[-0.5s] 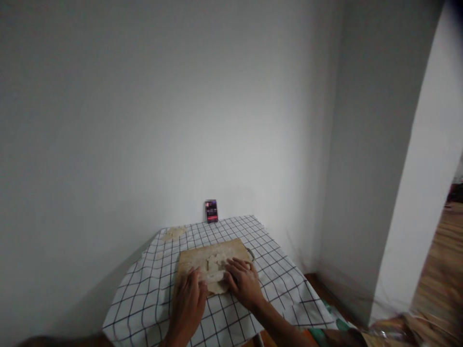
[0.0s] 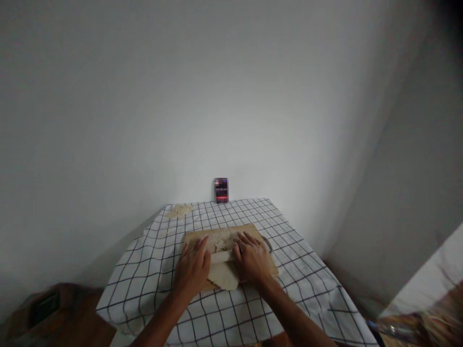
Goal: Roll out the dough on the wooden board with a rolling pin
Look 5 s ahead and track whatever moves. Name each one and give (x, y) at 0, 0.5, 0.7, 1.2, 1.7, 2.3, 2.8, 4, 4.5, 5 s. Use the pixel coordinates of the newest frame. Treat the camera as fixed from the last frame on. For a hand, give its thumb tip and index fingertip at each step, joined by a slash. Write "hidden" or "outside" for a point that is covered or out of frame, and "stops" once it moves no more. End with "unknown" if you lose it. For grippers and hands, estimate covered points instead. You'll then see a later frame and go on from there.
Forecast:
pale wooden rolling pin: (221, 256) (220, 244) (219, 240) (218, 240) (220, 250) (223, 266) (224, 251) (223, 234) (223, 238) (226, 246)
right hand: (235, 244)/(231, 244) (229, 228)/(229, 228) (228, 223)/(229, 226) (228, 226)/(228, 229) (233, 243)/(230, 244) (236, 259)/(235, 256) (238, 240)/(237, 243) (235, 216)/(237, 219) (236, 224)/(237, 228) (237, 236)/(236, 239)

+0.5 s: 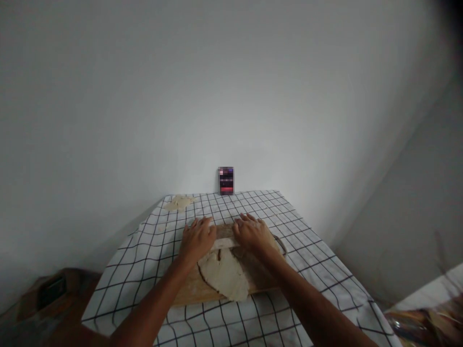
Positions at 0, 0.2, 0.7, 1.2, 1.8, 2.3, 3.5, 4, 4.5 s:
pale wooden rolling pin: (225, 243) (224, 238) (223, 237) (226, 251) (230, 274) (230, 253) (228, 230) (228, 236) (232, 247)
right hand: (236, 225)/(235, 225) (234, 218)/(235, 221) (234, 222)/(234, 225) (241, 245)/(237, 244) (246, 266)/(243, 259) (247, 242)/(245, 244) (242, 211)/(244, 213) (243, 220)/(244, 224) (246, 236)/(243, 238)

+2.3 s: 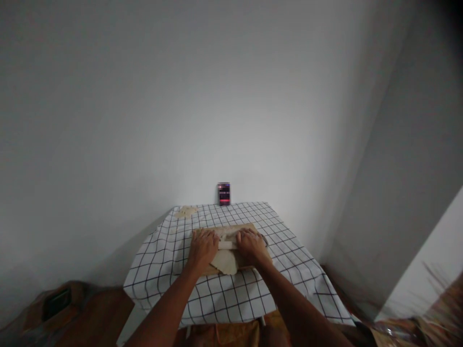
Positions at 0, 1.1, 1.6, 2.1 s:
pale wooden rolling pin: (227, 245) (226, 232) (226, 236) (229, 241)
left hand: (217, 236)/(216, 234) (218, 213)/(214, 217) (219, 222)/(213, 225) (220, 236)/(219, 236)
right hand: (239, 236)/(238, 239) (237, 217)/(239, 220) (237, 223)/(238, 227) (239, 232)/(237, 236)

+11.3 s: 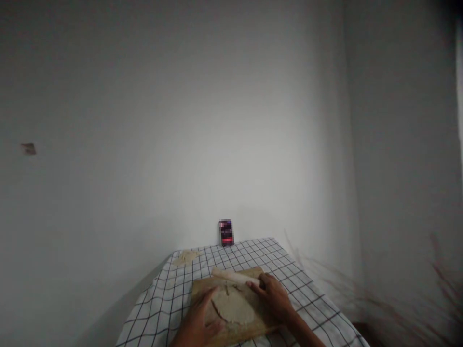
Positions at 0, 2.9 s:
pale wooden rolling pin: (239, 278) (232, 304)
left hand: (218, 320)/(219, 290) (214, 299)/(216, 291)
right hand: (251, 284)/(258, 290) (248, 292)/(245, 294)

